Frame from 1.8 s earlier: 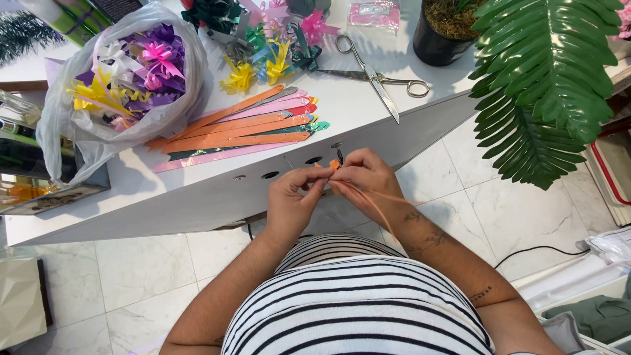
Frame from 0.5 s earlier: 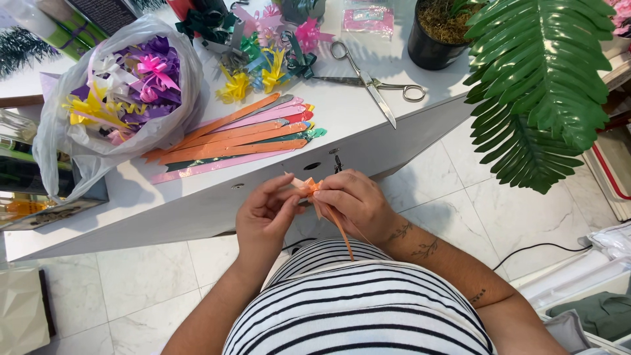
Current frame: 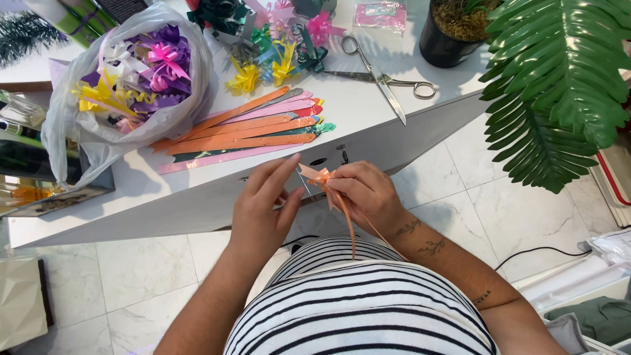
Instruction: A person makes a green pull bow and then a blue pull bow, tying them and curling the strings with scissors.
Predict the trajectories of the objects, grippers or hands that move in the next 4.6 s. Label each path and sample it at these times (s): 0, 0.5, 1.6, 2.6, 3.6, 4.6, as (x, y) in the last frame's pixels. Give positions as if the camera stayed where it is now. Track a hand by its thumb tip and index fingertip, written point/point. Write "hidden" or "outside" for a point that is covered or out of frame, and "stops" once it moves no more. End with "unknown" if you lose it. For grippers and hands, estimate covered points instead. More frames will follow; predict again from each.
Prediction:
orange ribbon pull bow: (321, 177) (318, 183) (314, 178) (311, 178) (307, 185) (295, 194)
left hand: (299, 188)/(296, 157) (308, 182)/(314, 177) (313, 191)/(318, 190) (319, 187)/(314, 181) (307, 182)/(311, 188) (297, 193)/(296, 193)
right hand: (327, 185)/(329, 186) (319, 193)/(320, 194) (316, 187)/(313, 183) (321, 191)/(318, 179) (313, 187)/(306, 182) (301, 191)/(296, 192)

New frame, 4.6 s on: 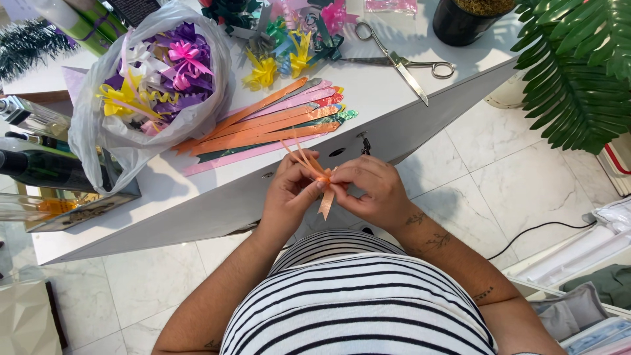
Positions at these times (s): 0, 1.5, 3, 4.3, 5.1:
orange ribbon pull bow: (324, 182) (316, 194) (309, 202) (322, 195) (376, 186)
left hand: (326, 182)/(324, 182) (302, 180)/(310, 185) (317, 206)/(321, 191) (327, 201)/(325, 197) (378, 182)/(370, 189)
right hand: (331, 179)/(328, 180) (331, 189)/(323, 190) (335, 203)/(336, 208) (333, 205)/(340, 214) (390, 186)/(381, 174)

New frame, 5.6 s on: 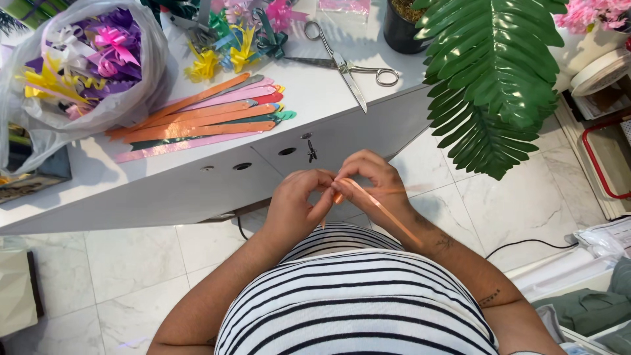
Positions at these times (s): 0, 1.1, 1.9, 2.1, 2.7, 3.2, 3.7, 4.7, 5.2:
orange ribbon pull bow: (337, 192) (350, 215) (352, 205) (349, 207) (335, 203) (328, 203) (317, 183) (286, 186) (259, 188)
left hand: (335, 190)/(332, 190) (348, 216)/(347, 223) (347, 219)/(350, 216) (344, 210)/(346, 207) (319, 203)/(317, 206) (322, 200)/(316, 199) (300, 185)/(285, 168) (263, 179)/(254, 162) (265, 181)/(257, 157)
right hand: (335, 183)/(338, 182) (354, 207)/(355, 209) (357, 185)/(356, 188) (353, 191)/(352, 192) (353, 187)/(352, 189) (318, 182)/(322, 178) (309, 189)/(317, 172) (278, 192)/(280, 192) (256, 187)/(248, 167)

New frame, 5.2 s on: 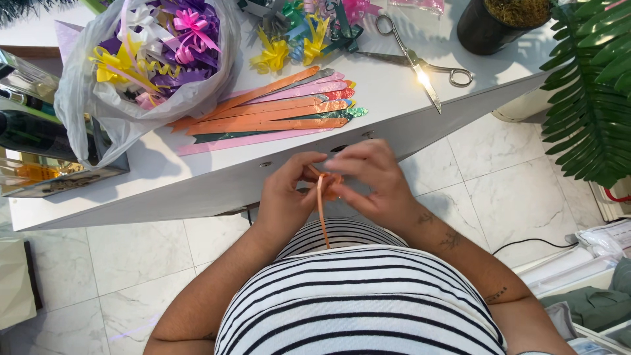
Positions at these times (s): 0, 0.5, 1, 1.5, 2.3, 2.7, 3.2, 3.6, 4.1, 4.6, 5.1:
orange ribbon pull bow: (330, 186) (352, 188) (349, 198) (338, 189) (321, 189) (299, 196) (286, 200) (280, 208) (283, 202) (286, 198) (276, 186)
left hand: (332, 179)/(325, 154) (336, 203)/(344, 198) (344, 216)/(344, 217) (311, 188)/(313, 171) (318, 197)/(326, 200) (292, 196)/(296, 222) (278, 198)/(279, 224) (271, 190)/(299, 216) (288, 224)/(273, 214) (273, 211)/(274, 209) (278, 202)/(267, 173)
right hand: (332, 186)/(327, 165) (357, 155)/(356, 159) (365, 152)/(359, 155) (369, 151)/(362, 155) (345, 190)/(356, 198) (308, 205)/(305, 193) (295, 223)/(294, 218) (284, 223)/(283, 221) (296, 212)/(291, 207) (302, 201)/(297, 205) (292, 193)/(289, 198)

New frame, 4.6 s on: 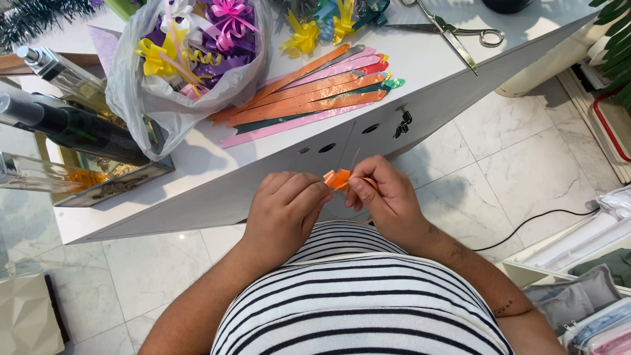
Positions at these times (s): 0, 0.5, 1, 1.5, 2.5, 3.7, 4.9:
orange ribbon pull bow: (338, 179) (326, 169) (349, 162) (357, 125) (340, 126) (331, 168) (283, 160)
silver metal scissors: (444, 30) (444, 30) (444, 30) (432, 41) (419, 136) (352, 164) (417, 162)
left hand: (326, 194)/(327, 192) (330, 185)/(313, 158) (351, 171)/(354, 155) (360, 129)/(367, 122) (332, 127)/(342, 117) (332, 170)/(332, 158) (277, 163)/(274, 158)
right hand: (356, 179)/(350, 185) (346, 172)/(341, 178) (383, 165)/(383, 159) (430, 43)/(440, 33) (420, 154)/(417, 160) (338, 170)/(334, 165) (388, 177)/(411, 150)

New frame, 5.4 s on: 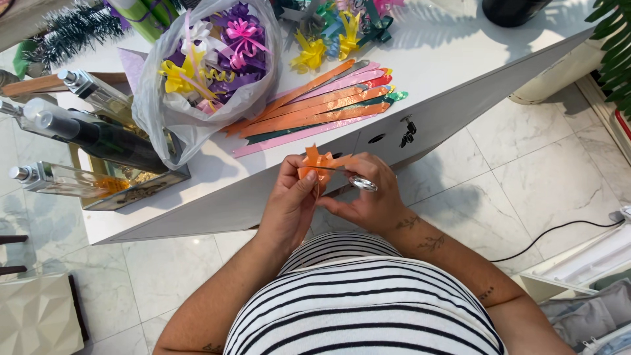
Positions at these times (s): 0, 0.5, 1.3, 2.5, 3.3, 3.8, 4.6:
orange ribbon pull bow: (315, 168) (327, 163) (335, 168) (317, 182) (302, 165) (316, 169) (286, 176)
silver metal scissors: (350, 175) (369, 169) (363, 173) (390, 171) (362, 166) (351, 164) (403, 164)
left hand: (312, 170)/(307, 167) (323, 170)/(316, 168) (337, 179)/(328, 165) (318, 182)/(315, 175) (303, 172)/(296, 159) (319, 172)/(316, 164) (283, 178)/(278, 176)
right hand: (316, 199)/(346, 168) (333, 187)/(361, 165) (340, 174)/(357, 170) (401, 160)/(372, 162) (350, 171)/(351, 161) (324, 174)/(343, 166) (413, 140)/(396, 171)

